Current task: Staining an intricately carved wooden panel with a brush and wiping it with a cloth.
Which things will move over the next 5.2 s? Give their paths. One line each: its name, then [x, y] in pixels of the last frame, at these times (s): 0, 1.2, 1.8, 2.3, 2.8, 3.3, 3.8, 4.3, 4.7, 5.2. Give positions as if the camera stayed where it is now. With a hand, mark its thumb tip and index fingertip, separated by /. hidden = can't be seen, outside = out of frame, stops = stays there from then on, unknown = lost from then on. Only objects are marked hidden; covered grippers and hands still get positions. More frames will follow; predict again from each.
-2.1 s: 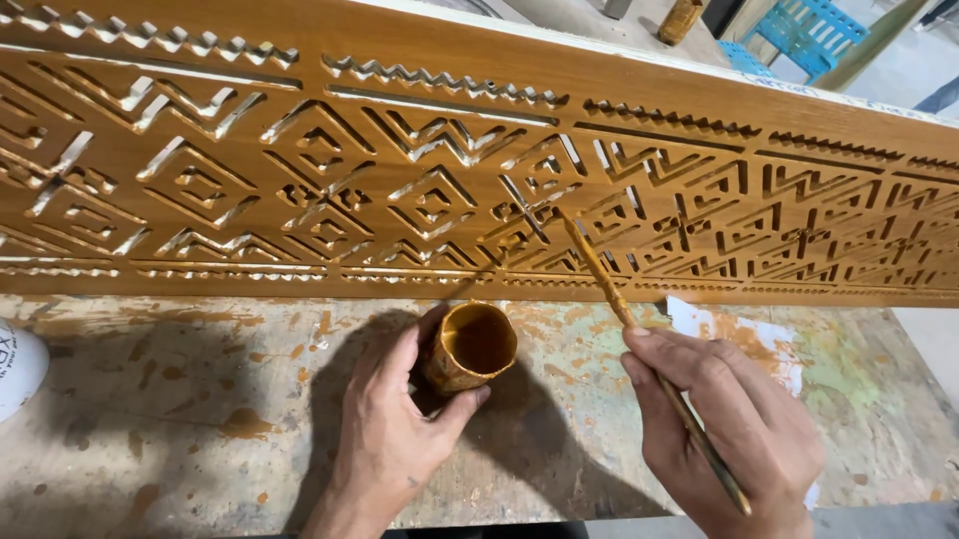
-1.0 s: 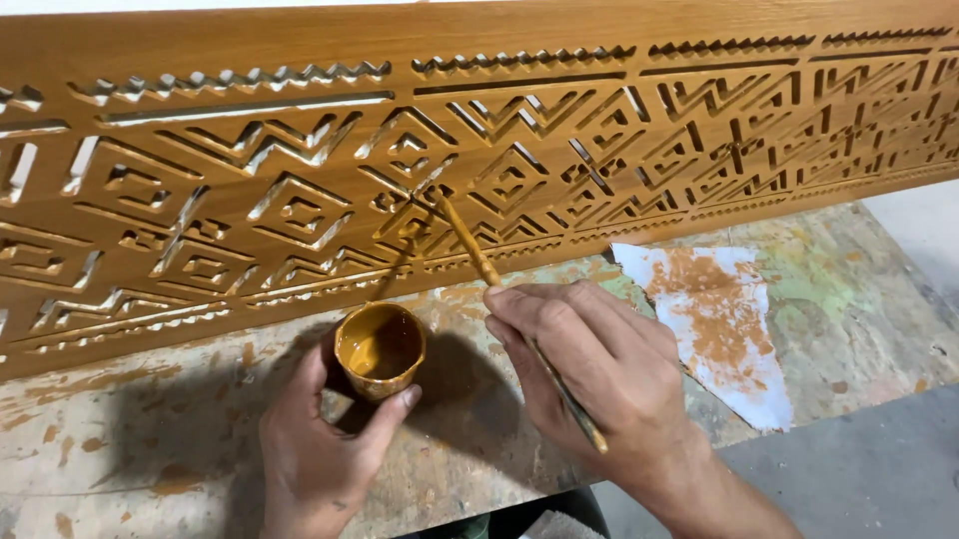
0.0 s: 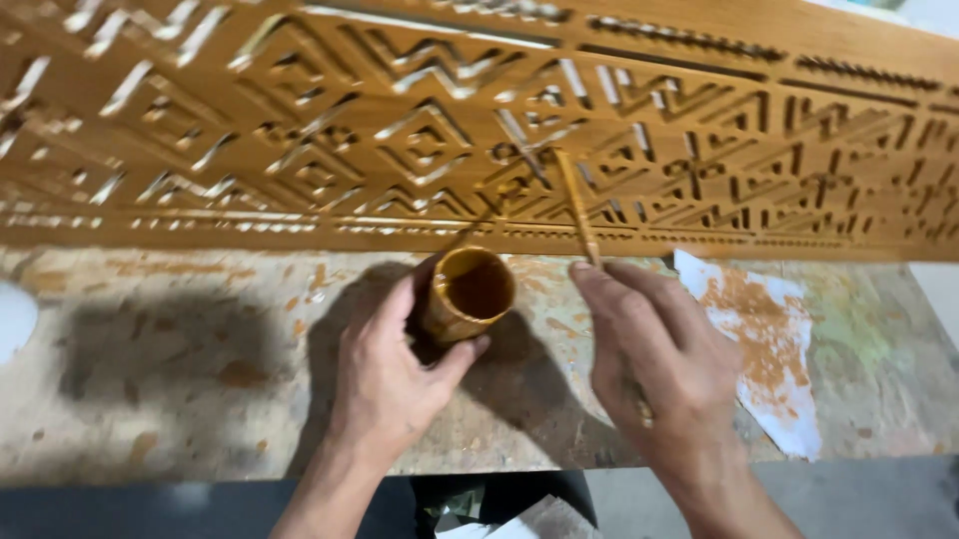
thin wooden paintbrush: [599, 281] [582, 300] [650, 296] [654, 258] [679, 282] [670, 262] [663, 271] [671, 364] [676, 363] [684, 333]
small cup of orange-brown stain: [469, 293] [466, 302] [470, 297] [466, 285] [464, 290] [464, 282] [467, 286] [491, 309] [487, 304] [477, 289]
left hand: [480, 338]/[437, 265] [471, 350]/[424, 274] [478, 345]/[432, 270] [481, 332]/[443, 262] [482, 331]/[449, 270] [483, 323]/[453, 269] [482, 322]/[453, 265] [461, 344]/[451, 256] [474, 342]/[451, 257] [473, 333]/[439, 247]
right hand: [598, 297]/[587, 271] [586, 311]/[572, 289] [645, 290]/[649, 286] [653, 256]/[657, 244] [675, 287]/[680, 269] [654, 271]/[664, 242] [652, 274]/[666, 265] [656, 364]/[644, 352] [679, 371]/[662, 355] [725, 334]/[695, 329]

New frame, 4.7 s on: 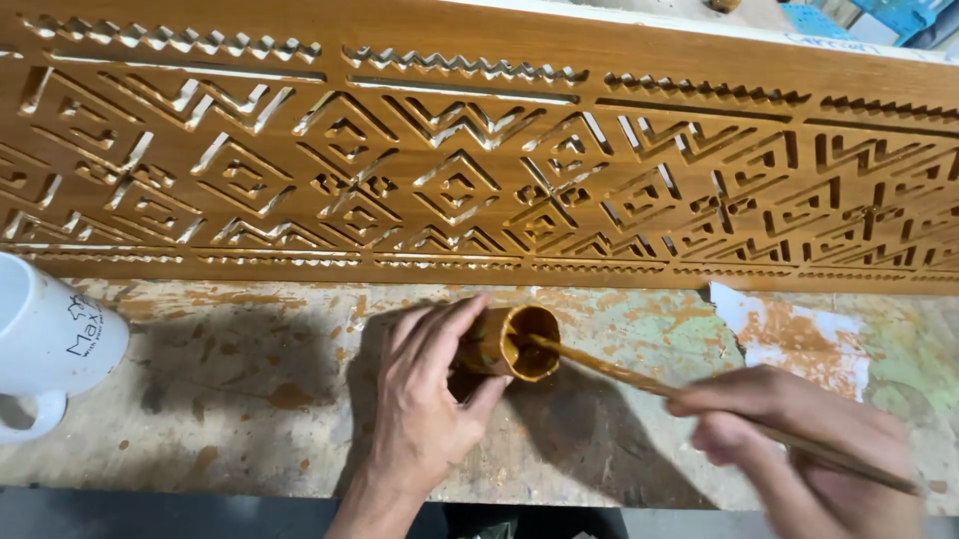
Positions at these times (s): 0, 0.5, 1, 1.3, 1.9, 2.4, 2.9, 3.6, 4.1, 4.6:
thin wooden paintbrush: [710, 410] [721, 377] [754, 369] [696, 323] [646, 317] [657, 320] [653, 324] [639, 324] [641, 338] [630, 331]
small cup of orange-brown stain: [515, 343] [506, 328] [497, 324] [495, 326] [496, 327] [498, 328] [499, 327] [509, 326] stops
left hand: [503, 379]/[480, 297] [502, 371]/[469, 288] [505, 364]/[462, 289] [504, 368]/[461, 290] [501, 367]/[463, 291] [503, 368]/[465, 293] [511, 363]/[472, 296] [519, 366]/[478, 296] [515, 370]/[477, 292] [516, 373]/[477, 294]
right hand: [713, 419]/[695, 401] [765, 380]/[734, 373] [776, 386]/[767, 371] [709, 337]/[711, 320] [644, 319]/[654, 310] [650, 322]/[660, 311] [647, 315]/[663, 313] [622, 320]/[638, 306] [645, 350]/[631, 320] [647, 384]/[607, 325]

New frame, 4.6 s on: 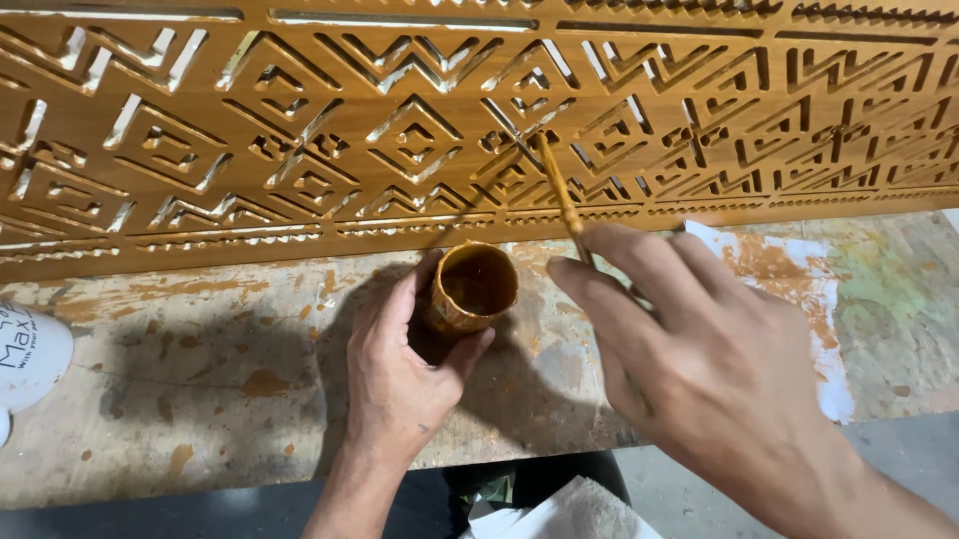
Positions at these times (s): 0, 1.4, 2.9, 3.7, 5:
thin wooden paintbrush: [590, 269] [633, 251] [618, 253] [619, 258] [708, 309]
small cup of orange-brown stain: [472, 287] [458, 283] [457, 280] [460, 286] [451, 290]
left hand: [487, 332]/[436, 254] [491, 328]/[451, 267] [487, 321]/[447, 262] [473, 327]/[423, 259] [456, 334]/[402, 250]
right hand: [614, 322]/[566, 266] [625, 264]/[640, 248] [599, 258]/[621, 248] [606, 259]/[624, 247] [744, 305]/[707, 303]

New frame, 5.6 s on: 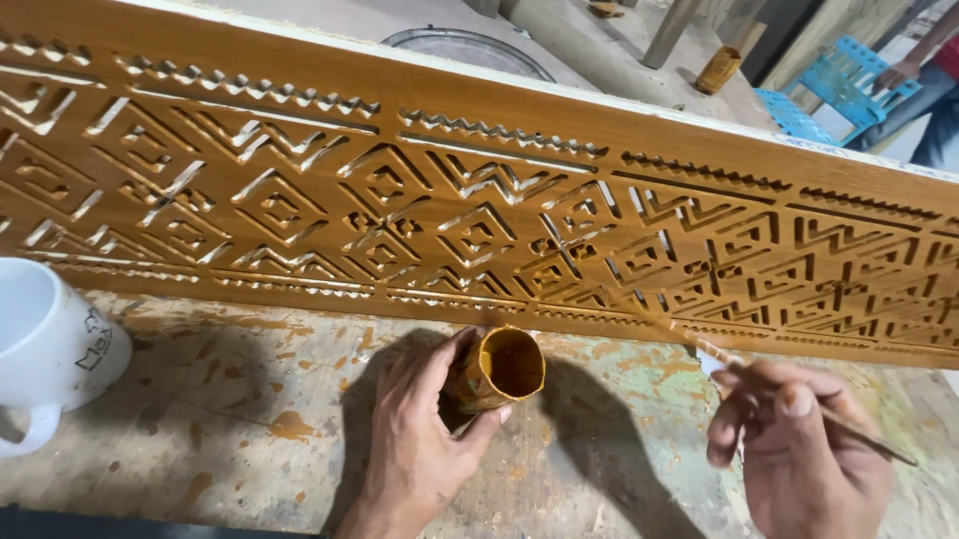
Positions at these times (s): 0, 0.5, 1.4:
thin wooden paintbrush: [758, 377] [728, 353] [682, 366]
right hand: [801, 398]/[772, 379] [728, 364]/[719, 339] [679, 369]/[671, 350]

